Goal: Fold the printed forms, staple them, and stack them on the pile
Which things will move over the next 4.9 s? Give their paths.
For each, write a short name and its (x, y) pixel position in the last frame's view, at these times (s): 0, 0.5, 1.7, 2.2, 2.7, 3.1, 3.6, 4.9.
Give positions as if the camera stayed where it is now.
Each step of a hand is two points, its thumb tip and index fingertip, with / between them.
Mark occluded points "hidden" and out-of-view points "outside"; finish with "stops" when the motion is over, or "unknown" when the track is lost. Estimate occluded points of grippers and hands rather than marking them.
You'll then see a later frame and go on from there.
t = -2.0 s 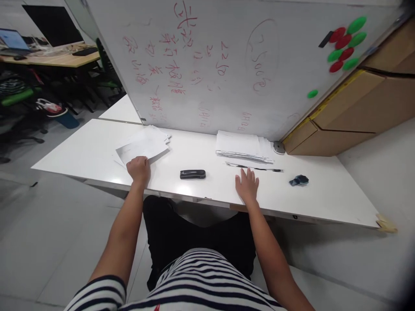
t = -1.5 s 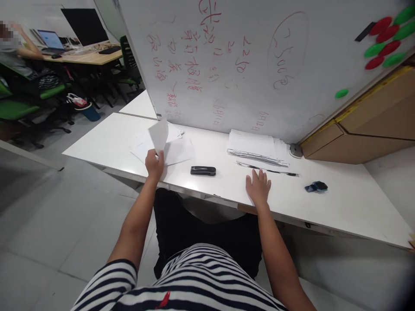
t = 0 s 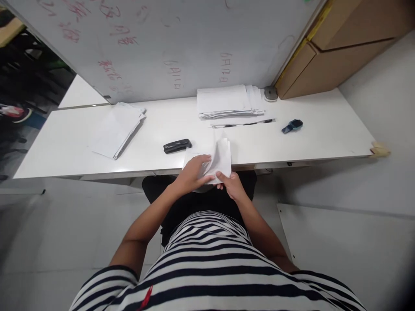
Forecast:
black stapler: (177, 146) (177, 146) (177, 146) (177, 146) (177, 146) (181, 148) (182, 151) (188, 152)
white printed form: (214, 161) (209, 158) (200, 160) (203, 161) (212, 166) (222, 161) (216, 163) (214, 161)
left hand: (212, 176)/(210, 161) (196, 166)/(194, 154) (184, 162)/(188, 153) (183, 164)/(187, 158) (184, 157)/(180, 145) (187, 148)/(185, 142) (189, 154)/(190, 148) (191, 135)/(193, 131)
right hand: (218, 172)/(216, 180) (233, 169)/(224, 179) (213, 159)/(212, 153) (210, 165)/(210, 161) (228, 176)/(230, 172) (235, 170)/(237, 164) (230, 167)/(231, 162) (229, 167)/(230, 162)

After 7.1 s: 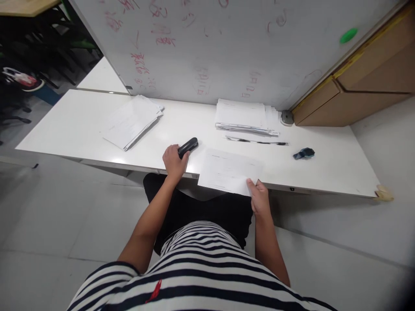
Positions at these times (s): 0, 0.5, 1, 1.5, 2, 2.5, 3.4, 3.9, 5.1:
white printed form: (231, 172) (237, 113) (240, 115) stops
white printed form: hidden hidden hidden hidden hidden (126, 125) (127, 122) (137, 128) (64, 34)
left hand: (187, 154)/(182, 149) (187, 154)/(182, 149) (187, 154)/(182, 149) (187, 154)/(183, 149) (189, 155)/(185, 150) (190, 155)/(185, 151) (145, 135)/(137, 128) (137, 138)/(140, 135) (50, 97)/(52, 109)
right hand: (249, 180)/(247, 175) (253, 116)/(256, 113) (235, 137)/(237, 128) (233, 127)/(234, 122) (231, 139)/(235, 128) (240, 130)/(237, 126) (227, 155)/(228, 146) unknown

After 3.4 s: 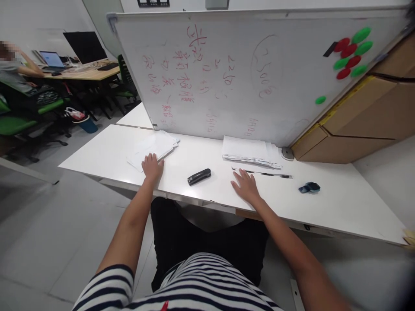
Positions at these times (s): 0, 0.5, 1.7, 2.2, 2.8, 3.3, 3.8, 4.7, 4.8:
white printed form: (152, 149) (158, 154) (144, 107) (156, 116) (240, 206) (229, 194) (232, 205) (231, 186) (229, 187)
left hand: (163, 160)/(157, 154) (156, 162)/(158, 160) (123, 136)/(119, 142) (116, 128)/(114, 136) (237, 225)/(235, 198) (213, 185)/(207, 176) (223, 220)/(224, 211) (216, 194)/(216, 192) (215, 193)/(215, 195)

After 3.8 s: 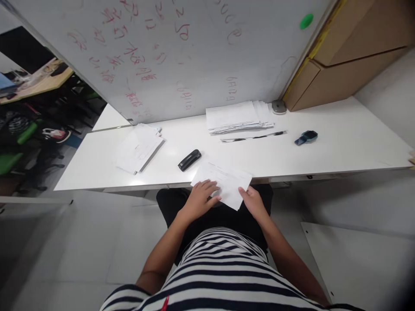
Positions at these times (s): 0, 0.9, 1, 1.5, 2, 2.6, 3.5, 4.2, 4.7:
black stapler: (189, 160) (189, 160) (189, 160) (192, 158) (197, 166) (199, 166) (196, 167) (192, 164) (192, 164)
white printed form: (222, 181) (221, 161) (220, 163) (240, 168) (231, 171) (223, 172) (222, 174) (234, 170) (247, 168)
left hand: (219, 198)/(220, 188) (206, 175)/(208, 173) (205, 175)/(208, 176) (197, 161)/(190, 154) (201, 169)/(195, 163) (200, 151)/(201, 150) (189, 155)/(193, 153) (193, 168)/(189, 161) (192, 167)/(189, 161)
right hand: (239, 187)/(237, 185) (233, 172)/(232, 170) (231, 174)/(231, 171) (257, 177)/(258, 174) (247, 177)/(247, 173) (238, 179)/(237, 178) (235, 180)/(237, 175) (249, 175)/(249, 173) (257, 176)/(257, 173)

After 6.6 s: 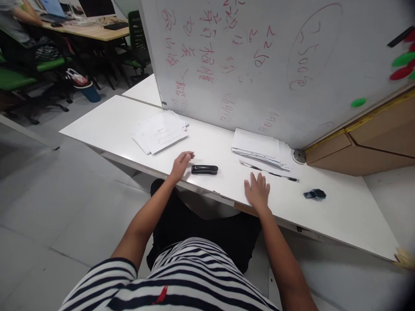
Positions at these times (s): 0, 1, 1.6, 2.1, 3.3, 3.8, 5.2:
white printed form with red stamps: (162, 132) (170, 135) (250, 173) (257, 197) (241, 200) (248, 189) (243, 192)
left hand: (190, 156)/(194, 153) (165, 144)/(167, 146) (223, 183)/(221, 183) (231, 192)/(225, 193) (217, 201)/(217, 192) (221, 185)/(222, 181) (211, 177)/(210, 171)
right hand: (247, 180)/(252, 173) (247, 180)/(253, 173) (257, 190)/(251, 180) (261, 208)/(253, 206) (246, 212)/(244, 205) (252, 197)/(250, 193) (252, 206)/(250, 206)

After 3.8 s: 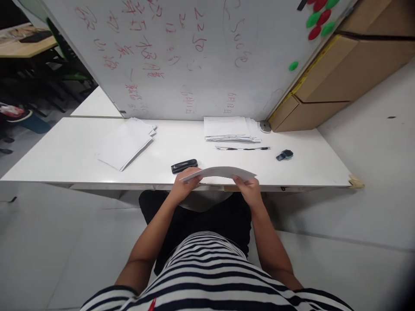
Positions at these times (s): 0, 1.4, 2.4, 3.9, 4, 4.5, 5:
black stapler: (184, 166) (191, 170) stops
white printed form with red stamps: (220, 172) (222, 176) (213, 179) (215, 176) (215, 177) (215, 176) (241, 172)
left hand: (200, 177)/(201, 173) (193, 173)/(190, 167) (196, 173)/(193, 165) (188, 169)/(186, 161) (180, 164)/(180, 158) (187, 172)/(186, 165) (187, 170)/(185, 165)
right hand: (232, 177)/(230, 175) (236, 186)/(235, 186) (226, 186)/(225, 187) (231, 185)/(229, 183) (231, 185)/(229, 183) (234, 184)/(232, 183) (260, 184)/(260, 184)

